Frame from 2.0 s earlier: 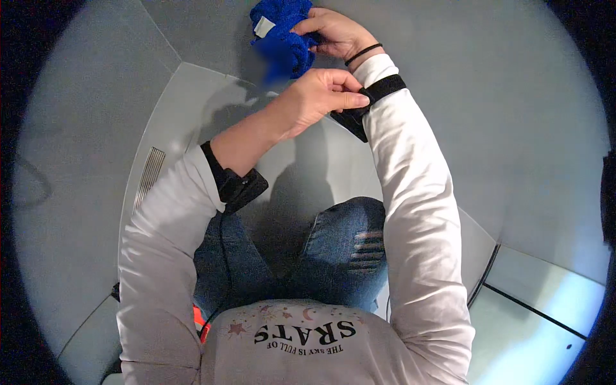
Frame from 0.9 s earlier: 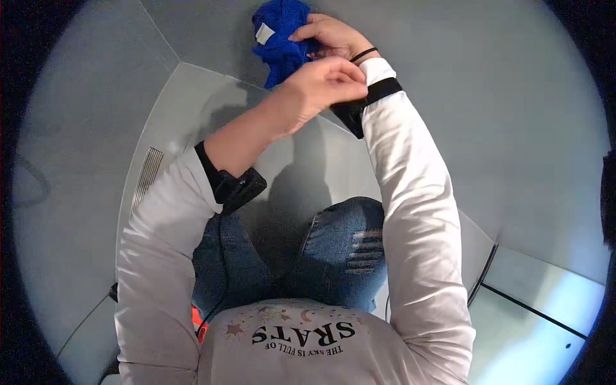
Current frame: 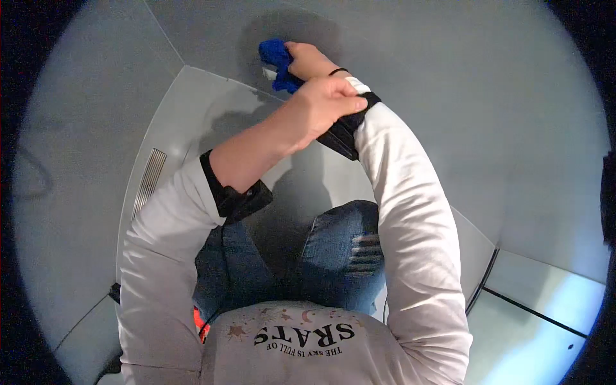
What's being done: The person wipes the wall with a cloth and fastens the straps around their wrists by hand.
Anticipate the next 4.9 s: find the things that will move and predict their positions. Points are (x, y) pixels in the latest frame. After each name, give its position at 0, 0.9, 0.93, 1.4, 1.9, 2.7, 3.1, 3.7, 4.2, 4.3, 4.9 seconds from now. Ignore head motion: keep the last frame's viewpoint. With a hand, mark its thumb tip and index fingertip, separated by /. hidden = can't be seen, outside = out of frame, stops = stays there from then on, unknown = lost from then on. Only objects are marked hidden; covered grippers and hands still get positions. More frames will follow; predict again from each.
blue cloth: (276, 63) (276, 40) (276, 38) (274, 43) (284, 51) (284, 55) (287, 59) (288, 58) (285, 55) (286, 56) (269, 60)
left hand: (368, 108)/(366, 111) (353, 119)/(348, 106) (351, 114)/(345, 99) (354, 114)/(357, 101) (344, 147)/(341, 137) (341, 149)/(348, 144) (339, 135)/(341, 131) (342, 149)/(345, 145) (355, 135)/(358, 130) (357, 129)/(361, 124) (350, 133)/(346, 122)
right hand: (291, 64)/(284, 49) (277, 35)/(272, 28) (277, 34)/(274, 28) (277, 36)/(274, 31) (295, 38)/(288, 34) (294, 46)/(289, 42) (295, 46)/(290, 42) (297, 44)/(292, 44) (296, 42)/(291, 43) (298, 41)/(293, 42) (281, 46)/(278, 45)

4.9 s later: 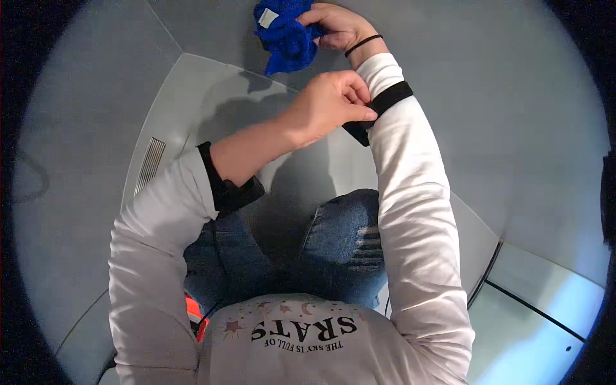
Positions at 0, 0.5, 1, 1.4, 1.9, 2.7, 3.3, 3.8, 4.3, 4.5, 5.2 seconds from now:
blue cloth: (286, 34) (282, 34) (277, 31) (272, 34) (291, 49) (365, 44) (378, 84) (391, 100) (404, 118) (399, 114) (347, 106)
left hand: (373, 116)/(369, 103) (365, 115)/(364, 109) (358, 127)/(357, 107) (373, 105)/(368, 85) (384, 90)/(386, 76) (347, 53)/(345, 49) (360, 46)/(357, 46) (350, 81)/(346, 77) (353, 130)/(352, 115) (383, 139)/(383, 122) (337, 58)/(349, 64)
right hand: (300, 20)/(296, 19) (290, 20)/(285, 17) (289, 20)/(282, 18) (289, 30)/(285, 24) (301, 48)/(298, 35) (337, 68)/(326, 56) (377, 100)/(365, 88) (389, 115)/(381, 105) (399, 130)/(395, 121) (389, 127)/(386, 121) (347, 108)/(343, 103)

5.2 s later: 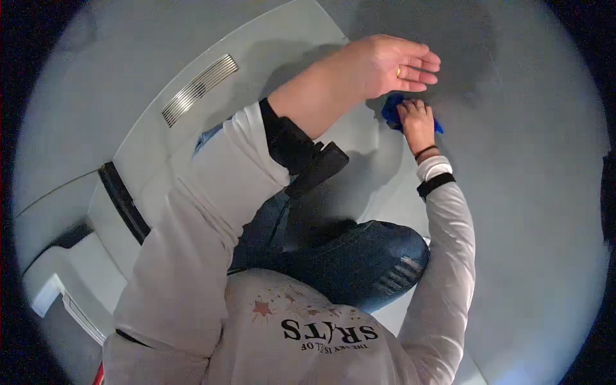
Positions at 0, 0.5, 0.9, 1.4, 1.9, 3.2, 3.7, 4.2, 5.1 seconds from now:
blue cloth: (404, 112) (419, 124) (408, 108) (400, 145) hidden hidden hidden hidden hidden
left hand: (424, 49)/(431, 64) (424, 90)/(426, 94) (417, 92)/(412, 100) (388, 139)/(399, 127) (368, 194)/(381, 188) unknown
right hand: (403, 113)/(402, 106) (413, 127)/(411, 119) (414, 105)/(416, 95) (353, 104)/(344, 100) (303, 147)/(306, 156) (280, 145)/(282, 128) (301, 243)/(294, 229) (271, 168)/(256, 153) (272, 189)/(277, 164)

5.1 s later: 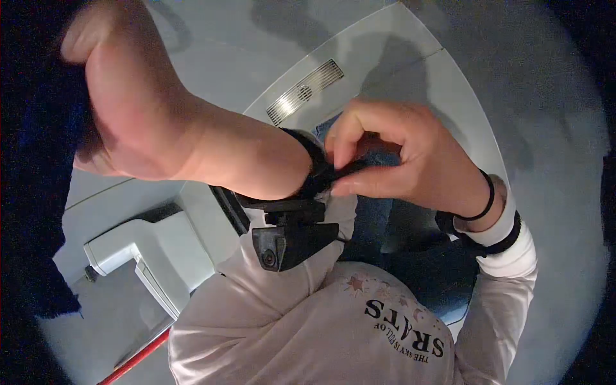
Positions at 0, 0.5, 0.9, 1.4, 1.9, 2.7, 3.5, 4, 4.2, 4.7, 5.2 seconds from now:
blue cloth: (40, 188) (32, 180) (33, 184) (41, 158) (71, 85) outside hidden hidden hidden (467, 2) (470, 20)
right hand: (344, 188)/(348, 162) (353, 181)/(337, 159) (325, 167)/(314, 157) (335, 174)/(338, 154) (395, 112)/(377, 102) (388, 145)/(378, 129) (418, 148)/(398, 134) (394, 116)/(380, 106) (436, 93)/(402, 79) (427, 128)/(412, 115) (429, 125)/(436, 102)

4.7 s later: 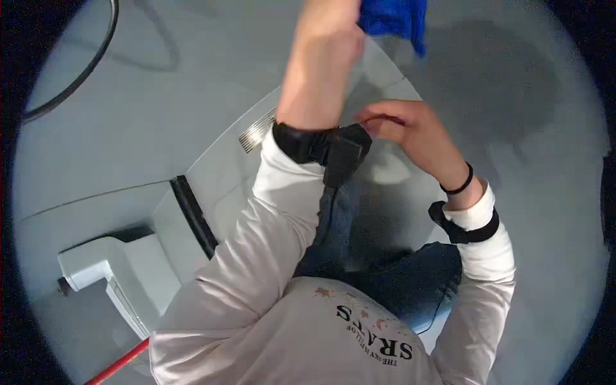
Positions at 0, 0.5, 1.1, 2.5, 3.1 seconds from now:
blue cloth: (395, 17) (419, 40) (419, 25) (445, 69) (489, 77)
left hand: outside (421, 39)/(408, 25) (416, 15)/(416, 10) (442, 48)/(442, 53) (460, 66)/(461, 72)
right hand: (373, 123)/(360, 115) (379, 127)/(383, 108) (375, 99)/(380, 89) (440, 62)/(445, 31) (480, 99)/(471, 80)

